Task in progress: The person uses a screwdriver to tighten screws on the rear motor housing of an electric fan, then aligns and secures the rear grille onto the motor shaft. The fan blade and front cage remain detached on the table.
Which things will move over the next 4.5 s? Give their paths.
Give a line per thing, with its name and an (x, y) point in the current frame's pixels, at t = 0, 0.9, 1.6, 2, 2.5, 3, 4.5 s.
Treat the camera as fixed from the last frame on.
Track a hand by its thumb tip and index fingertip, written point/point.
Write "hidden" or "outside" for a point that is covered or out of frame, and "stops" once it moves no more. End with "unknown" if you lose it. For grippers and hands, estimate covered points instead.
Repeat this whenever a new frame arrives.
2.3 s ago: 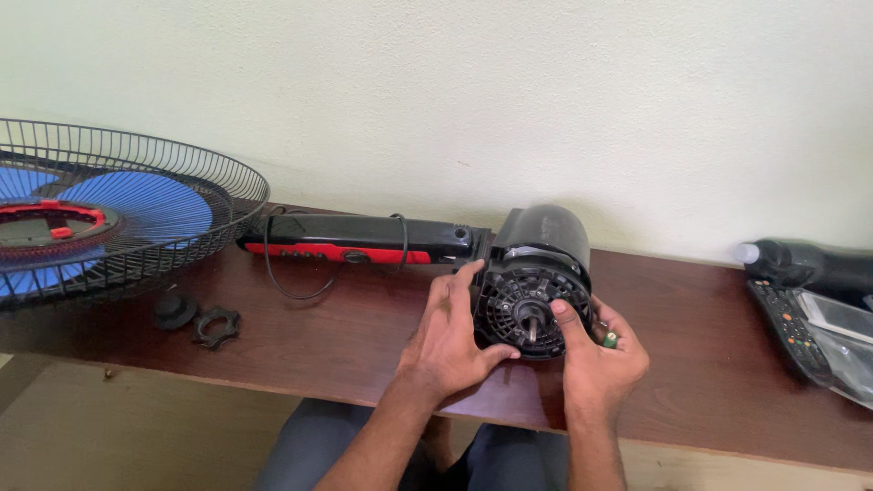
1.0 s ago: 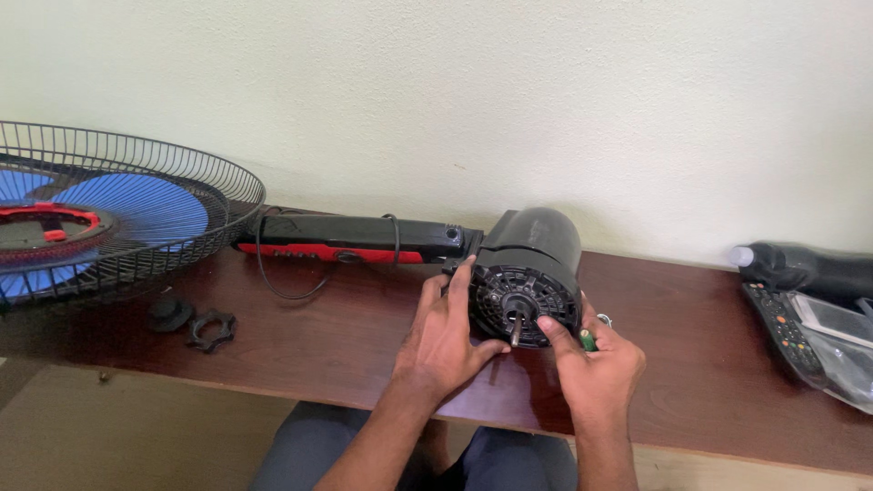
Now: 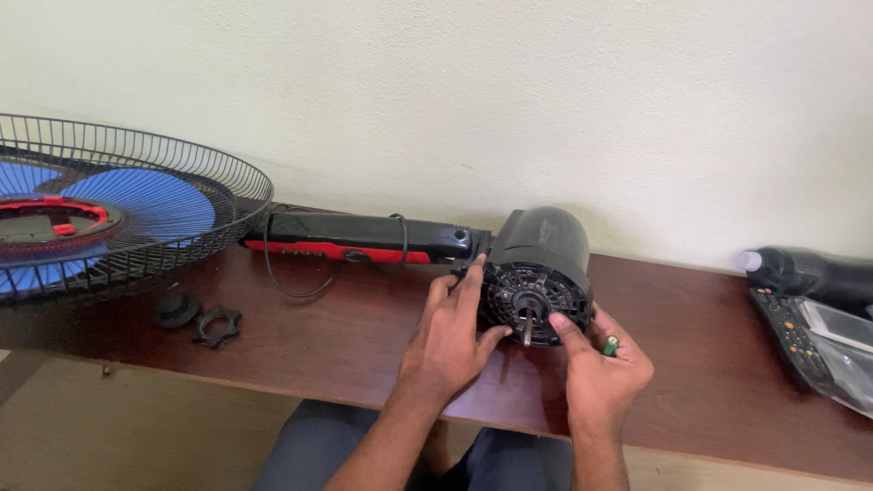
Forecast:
left hand: (506, 333)/(478, 254) (513, 321)/(481, 234) (530, 351)/(478, 230) (534, 356)/(477, 233) (512, 338)/(479, 232) (520, 344)/(479, 236) (509, 342)/(485, 238)
right hand: (559, 317)/(583, 294) (571, 310)/(591, 297) (583, 315)/(596, 298) (585, 306)/(598, 291) (585, 305)/(596, 298) (582, 307)/(594, 301) (583, 315)/(591, 314)

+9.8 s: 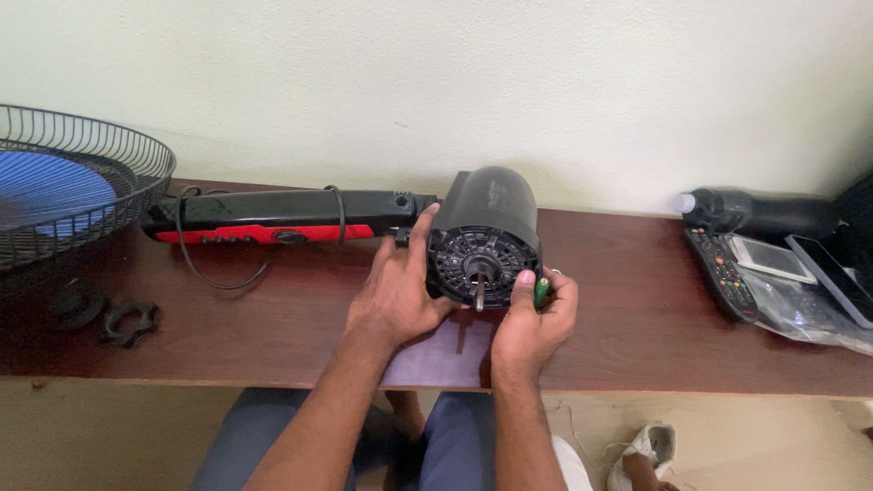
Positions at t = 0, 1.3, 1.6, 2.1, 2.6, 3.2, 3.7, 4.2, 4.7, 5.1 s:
green-handled screwdriver: (540, 291) (542, 291) (542, 291) (543, 291) (542, 291) (560, 313) (557, 319) (556, 322) (571, 318) (575, 306)
left hand: (460, 303)/(428, 197) (461, 301)/(428, 198) (460, 302)/(428, 200) (460, 305)/(427, 202) (459, 304)/(429, 199) (458, 308)/(423, 213) (462, 306)/(415, 220) (472, 318)/(413, 213) (472, 321)/(413, 220) (470, 324)/(415, 220)
right hand: (527, 271)/(536, 272) (527, 272)/(535, 272) (528, 271)/(536, 273) (529, 272)/(539, 270) (527, 272)/(535, 275) (537, 274)/(543, 286) (527, 261)/(538, 276) (539, 283)/(541, 289) (574, 279)/(549, 284) (560, 265)/(547, 251)

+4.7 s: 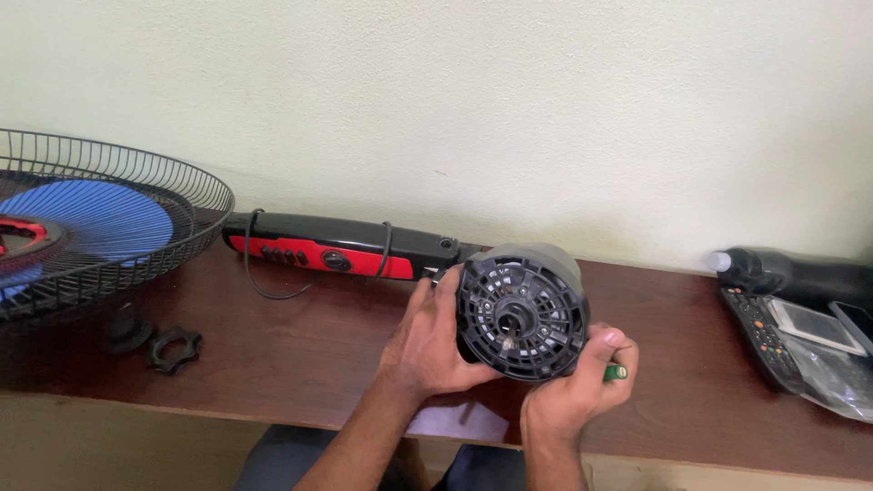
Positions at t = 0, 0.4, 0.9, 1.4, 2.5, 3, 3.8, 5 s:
green-handled screwdriver: (614, 371) (615, 357) (606, 353) (611, 354) (574, 363) (557, 368) (569, 367) (583, 358)
left hand: (510, 365)/(455, 261) (507, 368)/(456, 260) (505, 365)/(455, 260) (502, 364)/(465, 257) (506, 383)/(467, 256) (509, 383)/(465, 257) (501, 333)/(476, 263) (503, 326)/(473, 254)
right hand: (617, 331)/(590, 334) (600, 314)/(587, 298) (581, 333)/(586, 292) (590, 317)/(583, 324) (558, 318)/(581, 335) (542, 321)/(578, 328) (552, 330)/(583, 329) (557, 327)/(573, 325)

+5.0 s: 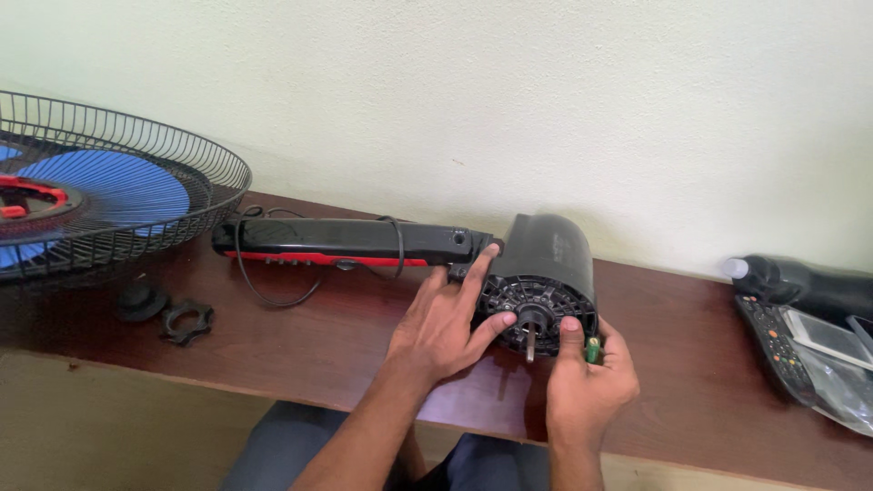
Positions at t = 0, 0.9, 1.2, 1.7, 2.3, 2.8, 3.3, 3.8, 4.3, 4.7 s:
green-handled screwdriver: (593, 351) (583, 350) (573, 346) (578, 335) (596, 345) (598, 347) (592, 340) (577, 335) (582, 335) (592, 338)
left hand: (515, 314)/(488, 241) (510, 306)/(489, 230) (508, 309)/(494, 235) (510, 300)/(497, 233) (497, 286)/(495, 235) (500, 283)/(493, 236) (503, 281)/(492, 235) (511, 310)/(497, 237) (512, 304)/(499, 235) (513, 294)/(498, 228)
right hand: (569, 318)/(585, 317) (555, 328)/(584, 299) (546, 328)/(583, 300) (557, 321)/(582, 294) (575, 323)/(583, 308) (580, 318)/(591, 305) (578, 316)/(588, 298) (558, 322)/(585, 294) (559, 319)/(587, 295) (572, 314)/(588, 292)

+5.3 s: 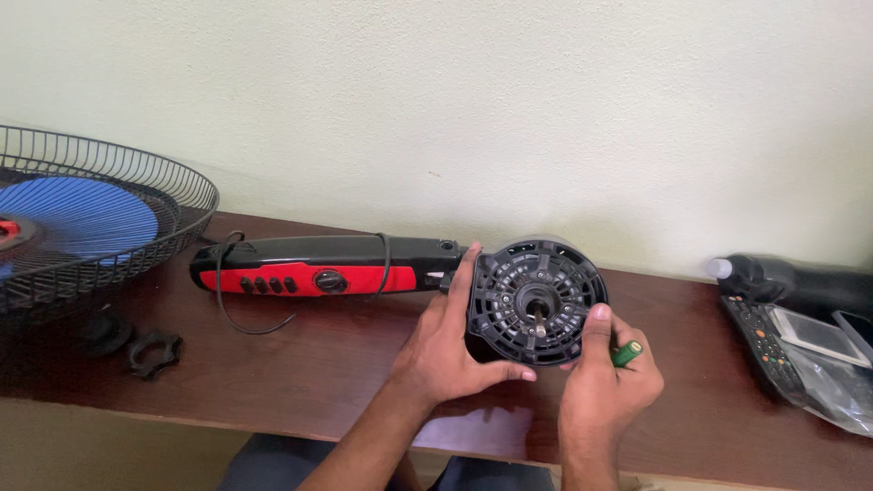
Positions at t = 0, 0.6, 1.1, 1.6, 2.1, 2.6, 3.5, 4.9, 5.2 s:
green-handled screwdriver: (626, 353) (619, 357) (621, 361) (614, 361) (613, 361) (611, 364) (615, 365) (605, 358) (600, 350)
left hand: (533, 379)/(467, 241) (527, 376)/(472, 248) (528, 377)/(472, 250) (530, 377)/(475, 244) (528, 376)/(475, 244) (528, 376)/(475, 243) (525, 376)/(483, 241) (521, 381)/(494, 241) (527, 359)/(488, 242)
right hand: (599, 308)/(585, 316) (595, 313)/(590, 331) (594, 321)/(591, 330) (592, 322)/(586, 337) (590, 323)/(583, 339) (588, 323)/(583, 338) (594, 326)/(590, 348) (584, 323)/(595, 324) (577, 315)/(589, 312)

